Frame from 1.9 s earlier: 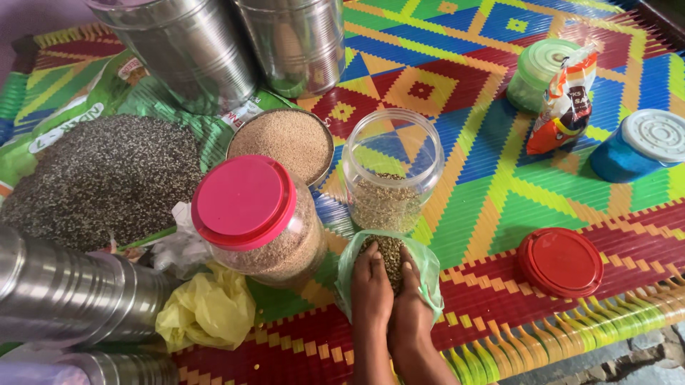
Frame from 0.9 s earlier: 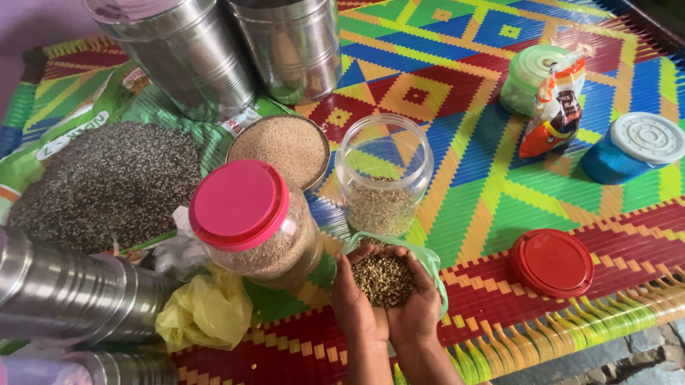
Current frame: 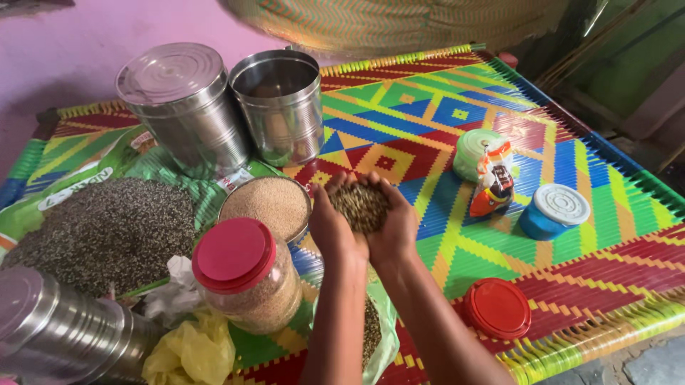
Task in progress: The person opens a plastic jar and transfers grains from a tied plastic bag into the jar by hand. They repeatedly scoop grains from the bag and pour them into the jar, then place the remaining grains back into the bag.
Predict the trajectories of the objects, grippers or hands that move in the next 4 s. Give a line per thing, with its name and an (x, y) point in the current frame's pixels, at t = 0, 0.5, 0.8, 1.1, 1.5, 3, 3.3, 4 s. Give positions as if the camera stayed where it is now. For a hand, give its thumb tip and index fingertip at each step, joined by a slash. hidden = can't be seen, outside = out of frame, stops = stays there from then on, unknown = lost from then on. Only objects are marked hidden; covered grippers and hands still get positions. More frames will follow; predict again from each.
light green plastic bag: (377, 332) (377, 332) (377, 332) (377, 332) (377, 332) (340, 310) (353, 308) (353, 308)
green and yellow split lentils: (359, 206) (335, 311) (335, 311) (335, 311) (335, 311) (335, 311) (335, 311) (349, 306)
left hand: (313, 189)/(340, 179) (322, 182)/(343, 175) (324, 182)/(341, 171) (316, 255)/(338, 236) (327, 311)/(337, 296) (296, 302)/(311, 272) (328, 296)/(342, 278) (337, 302)/(333, 289)
right hand: (384, 181)/(375, 181) (358, 176)/(344, 178) (364, 175)/(355, 176) (380, 239)/(368, 237) (352, 314)/(341, 303) outside/(323, 377) (354, 316)/(357, 294) (370, 313)/(375, 301)

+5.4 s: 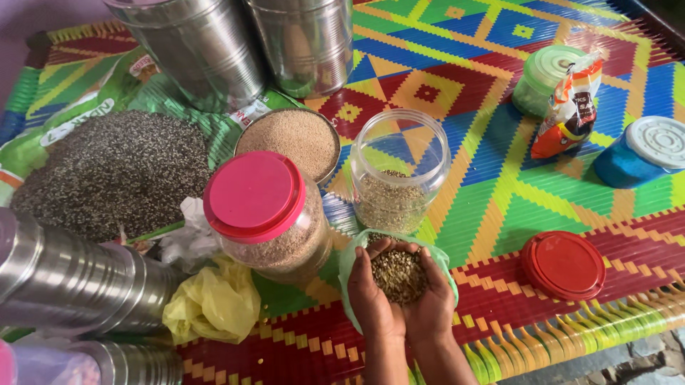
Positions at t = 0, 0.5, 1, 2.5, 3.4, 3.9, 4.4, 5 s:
green and yellow split lentils: (398, 275) (401, 282) (404, 282) (409, 113) (404, 288) stops
left hand: (358, 252)/(386, 245) (356, 255)/(381, 251) (358, 259)/(387, 261) (346, 97)/(372, 89) (342, 184)/(371, 178) (349, 265)/(370, 259) (369, 246)/(383, 251) (374, 251)/(383, 229)
right hand: (429, 253)/(414, 248) (428, 254)/(414, 253) (425, 255)/(415, 250) (418, 90)/(403, 88) (424, 168)/(407, 168) (405, 254)/(392, 252) (402, 256)/(393, 265) (389, 274)/(387, 251)

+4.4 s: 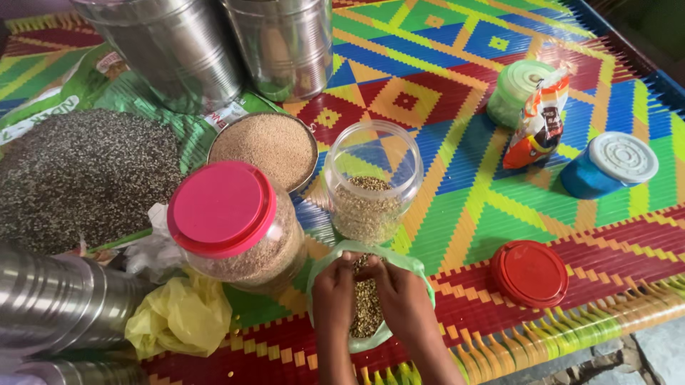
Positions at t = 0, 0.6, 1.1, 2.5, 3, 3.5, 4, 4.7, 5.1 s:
light green plastic bag: (370, 294) (370, 294) (370, 294) (369, 296) (386, 298) (381, 299) (402, 316) stops
green and yellow split lentils: (365, 305) (365, 305) (365, 305) (365, 305) (365, 305) (365, 305) (365, 305) (381, 278) (381, 275)
left hand: (344, 256)/(359, 259) (346, 263)/(358, 239) (329, 260)/(323, 233) (361, 277)/(368, 260) (348, 274)/(343, 249) (342, 267)/(350, 238) (365, 265)/(360, 254) (353, 262)/(342, 252) (354, 258)/(349, 245)
right hand: (377, 267)/(368, 275) (362, 287)/(360, 263) (377, 283)/(375, 265) (386, 287)/(380, 280) (367, 350)/(358, 324) (354, 341)/(353, 339) (373, 272)/(380, 248) (380, 296)/(367, 299) (390, 282)/(389, 267)

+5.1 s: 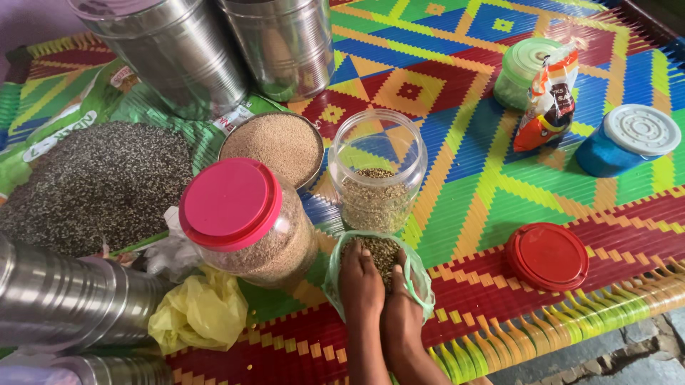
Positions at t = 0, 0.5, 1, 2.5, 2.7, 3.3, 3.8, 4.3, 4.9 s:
green and yellow split lentils: (381, 257) (382, 264) (376, 271) (388, 204) (389, 130) (389, 290) stops
left hand: (362, 249)/(358, 236) (359, 247)/(369, 240) (335, 253)/(357, 247) (329, 179)/(361, 175) (329, 111)/(361, 102) (338, 122)/(356, 112) (320, 193)/(339, 165) (345, 254)/(359, 244) (368, 239)/(373, 231)
right hand: (399, 270)/(399, 256) (385, 277)/(396, 268) (408, 258)/(391, 250) (421, 176)/(410, 173) (416, 106)/(407, 103) (379, 116)/(363, 115) (398, 173)/(373, 164) (384, 255)/(370, 247) (379, 262)/(376, 247)

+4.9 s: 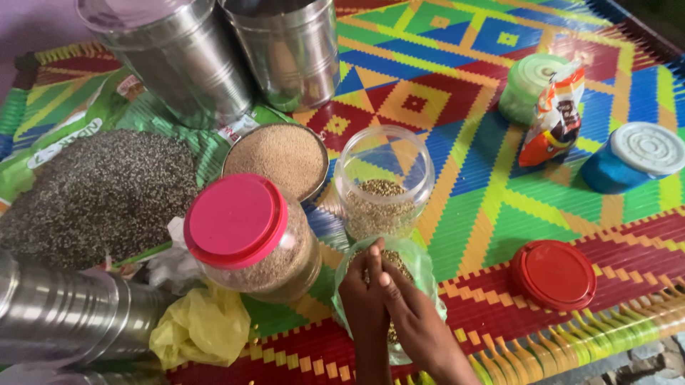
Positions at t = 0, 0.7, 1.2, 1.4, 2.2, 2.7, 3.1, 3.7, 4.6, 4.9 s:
light green plastic bag: (394, 291) (394, 291) (382, 302) (391, 301) (391, 306) (483, 271) (495, 266) (518, 289) (512, 281) (440, 214)
green and yellow split lentils: (392, 267) (392, 267) (384, 301) (390, 307) (398, 309) (502, 270) (520, 265) (539, 292) (510, 262) (403, 258)
left hand: (374, 252)/(378, 244) (367, 275)/(320, 256) (338, 276)/(326, 270) (351, 270)/(348, 272) (345, 266)/(355, 261) (389, 271)/(370, 254) (474, 278)/(436, 233) (445, 261)/(431, 255) (403, 292)/(463, 258) (336, 227)/(360, 204)
right hand: (385, 278)/(381, 261) (410, 273)/(445, 229) (413, 260)/(408, 248) (444, 263)/(438, 248) (418, 284)/(425, 234) (491, 256)/(526, 208) (505, 259)/(525, 212) (596, 287)/(580, 243) (679, 130)/(654, 166) outside

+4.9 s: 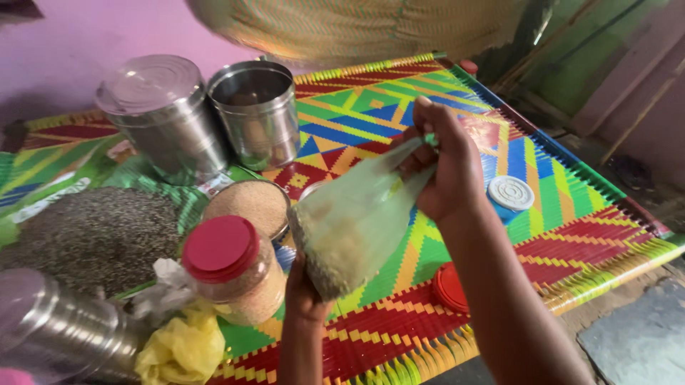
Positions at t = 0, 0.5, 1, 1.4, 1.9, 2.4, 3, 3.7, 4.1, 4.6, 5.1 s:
light green plastic bag: (351, 227) (315, 181) (296, 177) (289, 181) (290, 183) (293, 186) (293, 187) stops
green and yellow split lentils: (334, 255) (291, 209) (267, 196) (267, 204) (266, 205) (277, 208) (293, 210) (326, 249) stops
left hand: (297, 254)/(316, 238) (270, 209)/(283, 182) (249, 187)/(255, 160) (242, 186)/(251, 160) (236, 179)/(254, 163) (238, 177)/(254, 167) (234, 172)/(252, 167) (233, 171)/(254, 168) (233, 169)/(252, 167) stops
right hand: (427, 102)/(431, 131) (383, 75)/(389, 88) (364, 113)/(367, 121) (361, 162)/(373, 151) (359, 165)/(366, 158) (358, 171)/(353, 164) (357, 171)/(353, 167) (358, 173)/(354, 170) (358, 175)/(355, 171) (357, 178)/(353, 175) (356, 180)/(353, 177)

